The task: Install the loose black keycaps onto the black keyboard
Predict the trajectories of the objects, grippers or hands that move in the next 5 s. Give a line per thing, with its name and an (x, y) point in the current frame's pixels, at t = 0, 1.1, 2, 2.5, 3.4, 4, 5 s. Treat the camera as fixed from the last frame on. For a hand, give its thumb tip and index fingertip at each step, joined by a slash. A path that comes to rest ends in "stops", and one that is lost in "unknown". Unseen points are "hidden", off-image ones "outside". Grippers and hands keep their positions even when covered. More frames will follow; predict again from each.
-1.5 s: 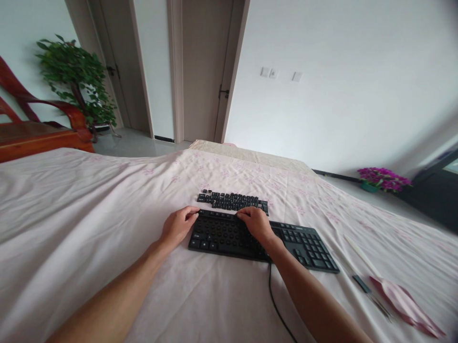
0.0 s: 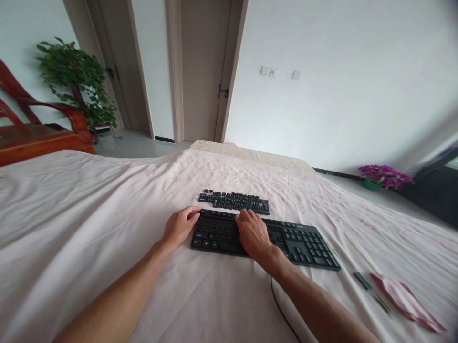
black keycap: hidden (234, 193) (233, 193) (245, 216) (243, 216) (244, 216) hidden
right hand: (242, 226)/(237, 226) (239, 193)/(235, 193) (236, 194)/(234, 192) (248, 216)/(245, 215) (249, 222)/(243, 221) (251, 225)/(244, 223) (241, 192)/(239, 193)

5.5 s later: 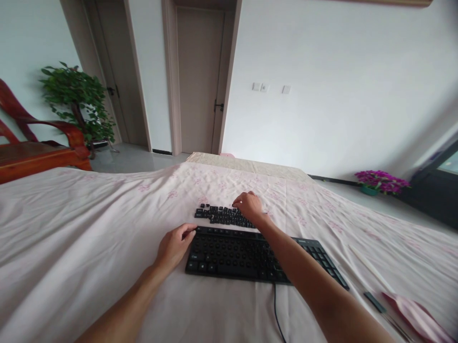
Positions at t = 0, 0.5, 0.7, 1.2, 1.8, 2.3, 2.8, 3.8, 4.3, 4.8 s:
black keycap: (233, 206) (248, 232) (247, 234) (247, 234) (247, 234) (247, 234) hidden hidden hidden hidden
black keycap: hidden hidden hidden hidden hidden hidden hidden (238, 208) (257, 225) (253, 234)
right hand: (236, 205)/(235, 205) (251, 232)/(248, 231) (250, 233)/(248, 233) (251, 233)/(247, 234) (251, 237)/(250, 243) (255, 245)/(249, 245) (249, 209)/(243, 209) (239, 203)/(238, 206) (260, 225)/(257, 223) (256, 233)/(252, 233)

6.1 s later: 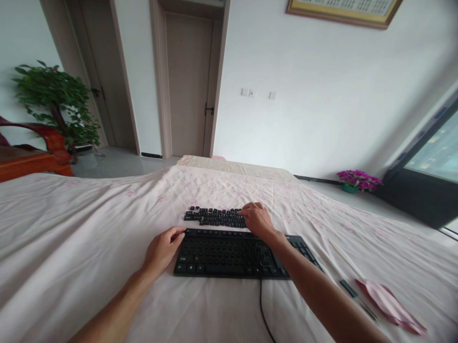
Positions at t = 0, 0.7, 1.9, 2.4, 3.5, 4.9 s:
black keycap: hidden (232, 209) (248, 232) (249, 234) hidden hidden
right hand: (247, 215)/(238, 214) (237, 207)/(234, 208) (251, 232)/(248, 232) (251, 234)/(248, 236) (257, 219)/(247, 218) (255, 222)/(253, 220)

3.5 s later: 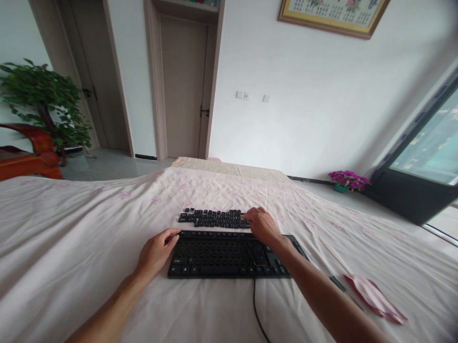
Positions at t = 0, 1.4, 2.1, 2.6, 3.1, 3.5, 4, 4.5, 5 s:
black keycap: hidden (246, 221) (248, 235) (248, 235) hidden hidden hidden hidden hidden
black keycap: hidden (239, 211) (239, 211) (239, 211) (239, 211) (239, 211) (236, 210) (242, 211) (254, 234)
right hand: (251, 220)/(241, 219) (249, 222)/(247, 221) (250, 234)/(247, 235) (253, 240)/(250, 240) (256, 221)/(246, 221) (242, 210)/(237, 211) (236, 207)/(236, 208) (246, 211)/(245, 211) (256, 234)/(254, 235)

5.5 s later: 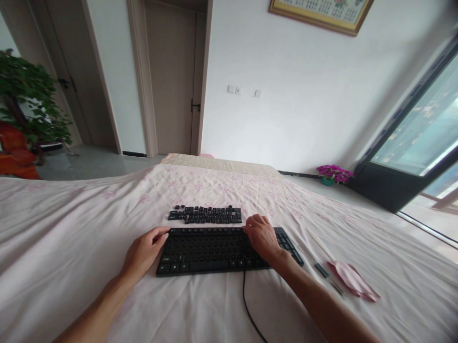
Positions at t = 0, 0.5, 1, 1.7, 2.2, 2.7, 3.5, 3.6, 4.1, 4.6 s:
black keycap: (230, 207) (230, 207) (230, 207) (228, 202) (251, 226) (248, 229) hidden hidden hidden hidden
left hand: (165, 234)/(169, 230) (166, 234)/(169, 231) (166, 234)/(170, 230) (166, 234)/(169, 231) (166, 234)/(169, 230) (165, 234)/(168, 230) (164, 234)/(167, 230) (163, 233)/(166, 230) (171, 237)/(172, 227) (190, 252)/(183, 226)
right hand: (246, 231)/(245, 234) (250, 232)/(245, 233) (239, 206)/(231, 206) (232, 203)/(231, 202) (254, 224)/(250, 225) (250, 227)/(247, 231) (269, 227)/(259, 220) (283, 225)/(278, 216) (285, 234)/(288, 227) (280, 236)/(285, 226)

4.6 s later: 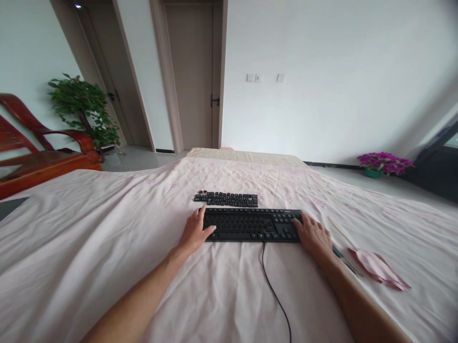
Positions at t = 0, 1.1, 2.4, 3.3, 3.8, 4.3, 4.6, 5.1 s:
wire keycap puller with dark handle: (343, 259) (343, 259) (343, 259) (343, 259) (343, 259) (343, 259) (343, 259) (334, 246)
left hand: (212, 225)/(206, 205) (206, 222)/(203, 204) (201, 218)/(204, 210) stops
right hand: (296, 220)/(302, 212) (297, 220)/(301, 212) (297, 220)/(300, 212) (297, 219)/(300, 212) (297, 220)/(300, 213) (316, 213)/(315, 207) (357, 228)/(355, 225) (340, 251)/(332, 245)

